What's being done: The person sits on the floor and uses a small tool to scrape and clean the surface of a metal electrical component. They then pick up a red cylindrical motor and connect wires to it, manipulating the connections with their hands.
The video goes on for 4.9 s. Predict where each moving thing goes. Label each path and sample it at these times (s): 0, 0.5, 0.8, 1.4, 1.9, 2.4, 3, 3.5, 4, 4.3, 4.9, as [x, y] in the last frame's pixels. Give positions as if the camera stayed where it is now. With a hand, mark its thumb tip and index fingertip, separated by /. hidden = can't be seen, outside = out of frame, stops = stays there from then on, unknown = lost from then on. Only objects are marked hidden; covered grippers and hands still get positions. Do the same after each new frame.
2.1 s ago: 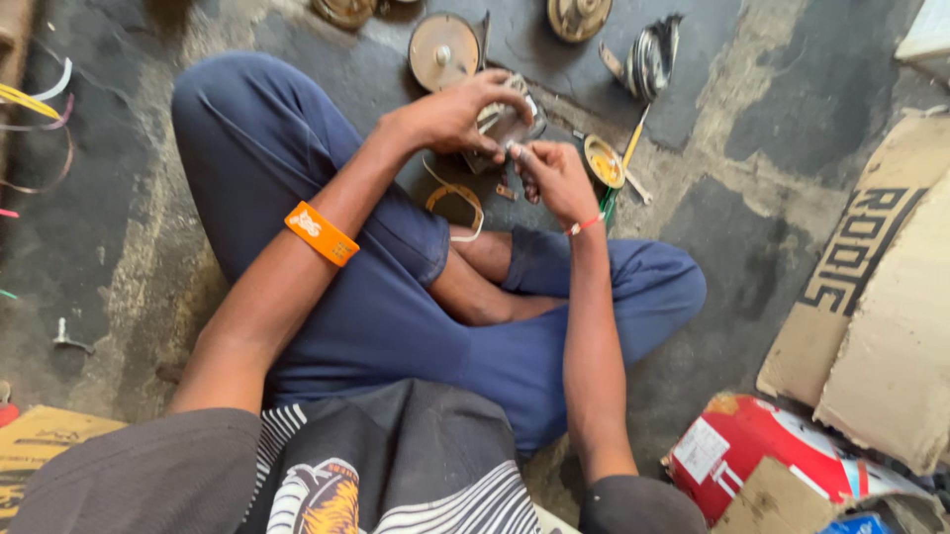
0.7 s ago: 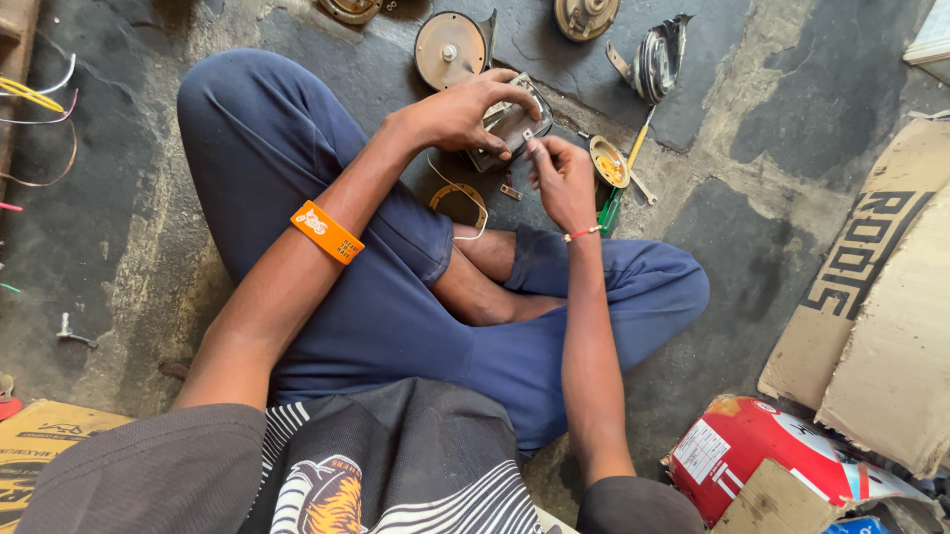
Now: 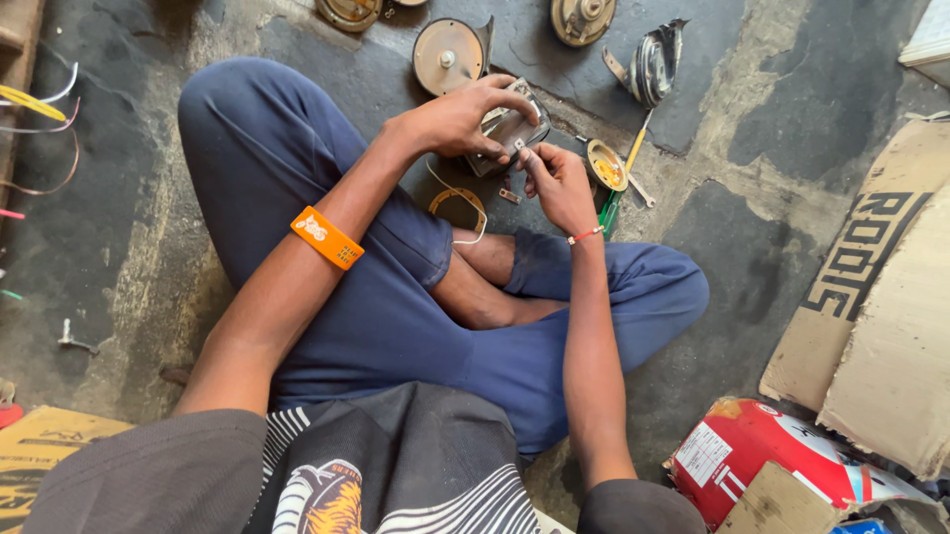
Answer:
small flat metal strip tool: [521, 148] [516, 149] [518, 150] [515, 148] [526, 123] [539, 128] stops
left hand: [502, 166]/[535, 119] [504, 157]/[539, 124] [501, 162]/[539, 127] [497, 160]/[537, 124] [486, 99]/[493, 22] [297, 147]/[233, 78] [733, 322]/[733, 232] [776, 390]/[785, 341] [755, 396]/[763, 352] [744, 348]/[749, 304] [445, 14]/[433, 5]
right hand: [523, 154]/[520, 172] [520, 156]/[517, 174] [520, 155]/[519, 174] [517, 152]/[517, 176] [534, 134]/[541, 107] [658, 235]/[720, 224] [656, 266]/[694, 264] [657, 262]/[695, 258] stops

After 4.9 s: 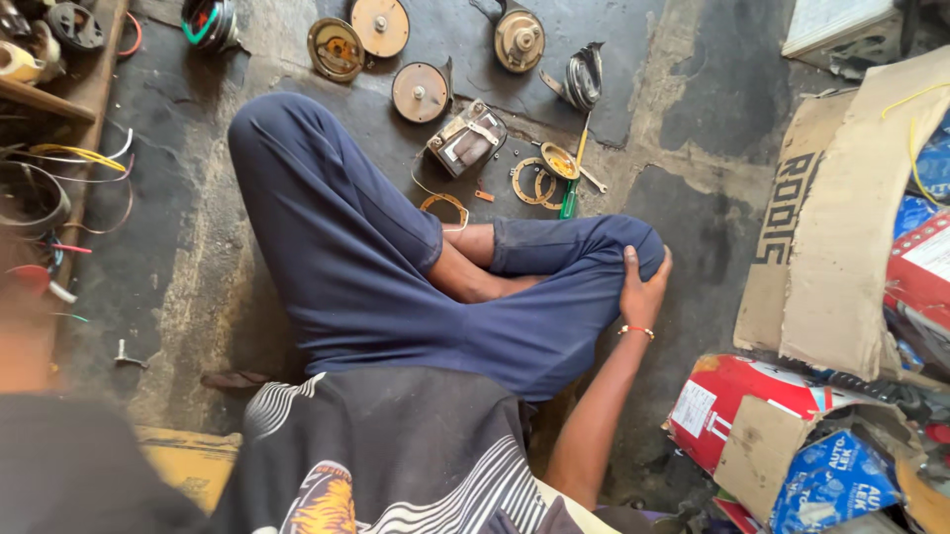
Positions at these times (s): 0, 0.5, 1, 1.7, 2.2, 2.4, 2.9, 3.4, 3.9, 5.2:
red cylindrical motor with wires: hidden [510, 168] [492, 182] [495, 145] [478, 124] [473, 123] [461, 108] [468, 127] [484, 139] [450, 110]
left hand: [404, 52]/[395, 48] [512, 171]/[534, 184] [500, 196]/[534, 190] [511, 154]/[536, 132] [484, 123]/[529, 122] [475, 116]/[525, 117] [463, 112]/[526, 100] [467, 152]/[540, 126] [496, 154]/[512, 150] [459, 108]/[474, 120]
right hand: [629, 249]/[664, 245] [607, 211]/[604, 195] [533, 215]/[526, 218] [576, 180]/[560, 181] [556, 194]/[550, 183] [561, 217]/[565, 203] [578, 219]/[564, 219] [533, 169]/[540, 154] [539, 160]/[527, 161] [530, 188]/[527, 175]

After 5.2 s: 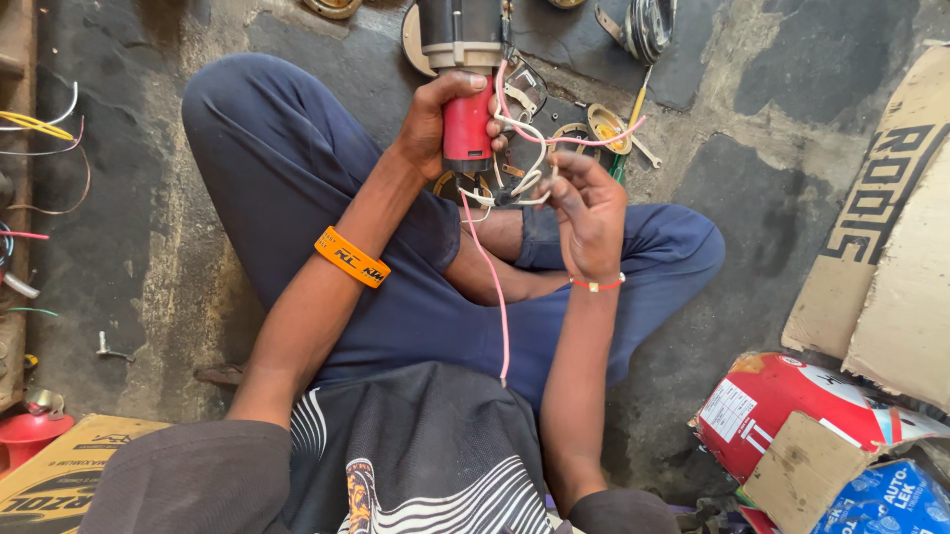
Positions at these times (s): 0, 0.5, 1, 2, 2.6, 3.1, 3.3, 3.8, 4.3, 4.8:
red cylindrical motor with wires: [465, 82] [444, 83] [448, 98] [520, 120] [530, 207] [480, 294] [479, 286] [467, 278] stops
left hand: [476, 79]/[493, 93] [433, 82]/[467, 79] [436, 69]/[462, 67] [509, 163]/[541, 131] [512, 284]/[509, 206] [456, 242]/[484, 219] [479, 212]/[475, 199] [429, 103]/[453, 120] [388, 124]/[429, 145] [405, 154]/[417, 152]
right hand: [559, 182]/[555, 162] [572, 199]/[572, 189] [577, 192]/[576, 172] [605, 183]/[593, 172] [587, 184]/[567, 178] [530, 203]/[524, 208] [519, 200]/[513, 205] [601, 182]/[591, 178] [628, 193]/[619, 191] [590, 201]/[596, 175]

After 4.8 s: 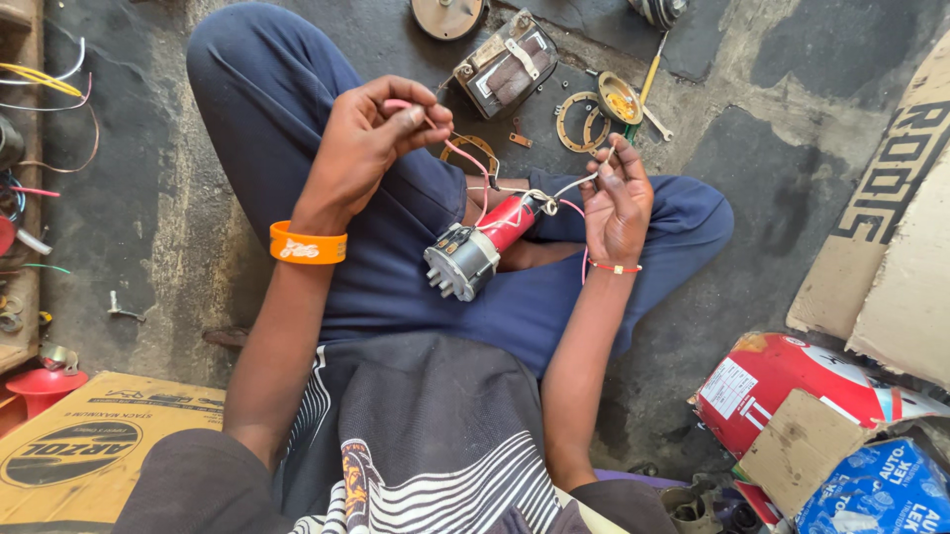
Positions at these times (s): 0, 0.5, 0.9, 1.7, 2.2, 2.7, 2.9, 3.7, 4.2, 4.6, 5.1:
red cylindrical motor with wires: [481, 245] [479, 242] [479, 245] [506, 288] [517, 284] [513, 213] [539, 224] [497, 192] stops
left hand: [419, 105]/[432, 103] [426, 61]/[448, 70] [437, 93]/[466, 107] [531, 225]/[523, 248] [543, 218]/[534, 241] [522, 115]/[525, 129] [516, 148]/[530, 153] [444, 59]/[433, 44] [451, 69]/[452, 50] [451, 74]/[452, 64] [455, 82]/[457, 66]
right hand: [608, 168]/[616, 141] [597, 150]/[599, 134] [633, 198]/[633, 180] [690, 349]/[679, 343] [708, 358]/[705, 354] [613, 16]/[609, 3] [557, 27]/[554, 21] [531, 16]/[527, 4] stops

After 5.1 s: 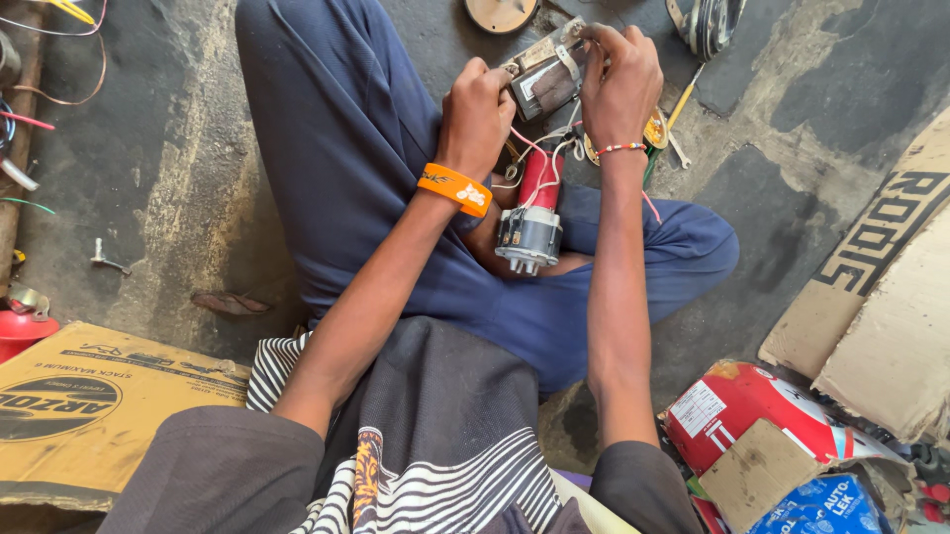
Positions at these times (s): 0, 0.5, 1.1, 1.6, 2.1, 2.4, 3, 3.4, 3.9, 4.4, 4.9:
left hand: [502, 90]/[507, 75] [506, 88]/[514, 64] [538, 86]/[547, 74] [539, 87]/[554, 60] [560, 92]/[575, 80] [542, 78]/[549, 75] [519, 82]/[515, 76] [510, 106]/[511, 94] [520, 139]/[518, 129] [512, 129]/[514, 118] [503, 84]/[506, 72]
right hand: [592, 39]/[591, 31] [590, 40]/[587, 37] [557, 90]/[554, 83] [583, 78]/[581, 80] [639, 112]/[628, 89] [654, 122]/[652, 105] [610, 69]/[619, 45] [598, 60]/[599, 37] [605, 66]/[596, 55] [601, 42]/[597, 34] [595, 50]/[594, 35]

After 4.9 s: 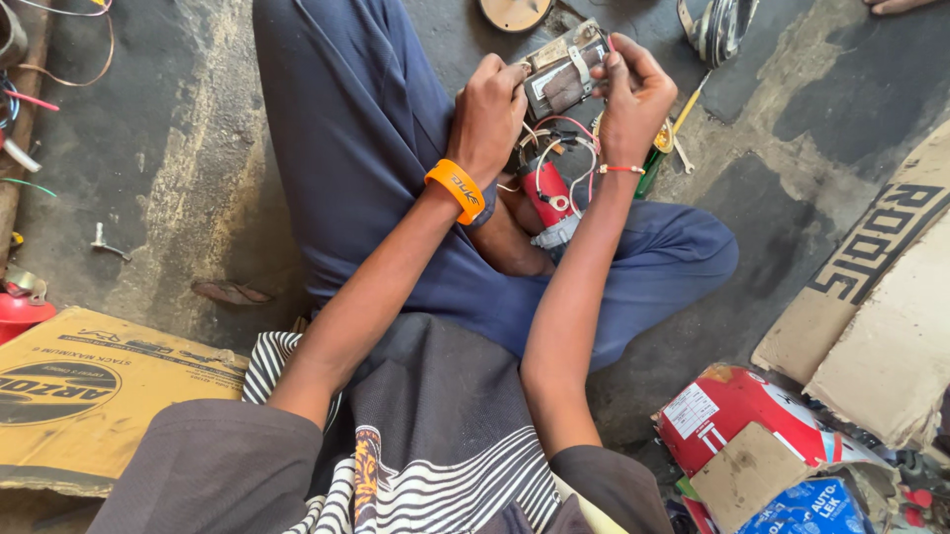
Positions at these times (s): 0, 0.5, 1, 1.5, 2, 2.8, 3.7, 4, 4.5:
red cylindrical motor with wires: [552, 206] [552, 206] [552, 206] [552, 206] [552, 206] [552, 206] [552, 206] [579, 225] [578, 234]
left hand: [520, 84]/[524, 72] [523, 90]/[524, 81] [522, 88]/[523, 80] [522, 90]/[521, 82] [518, 86]/[527, 69] [520, 86]/[527, 82] [561, 167]/[569, 149] [584, 138]/[598, 126] [704, 177]/[714, 146]
right hand: [612, 55]/[612, 41] [613, 48]/[611, 41] [606, 45]/[601, 38] [608, 43]/[606, 38] [609, 41]/[606, 33] [600, 38]/[599, 33] [723, 159]/[743, 130] [735, 184]/[744, 169] [635, 173]/[633, 155]

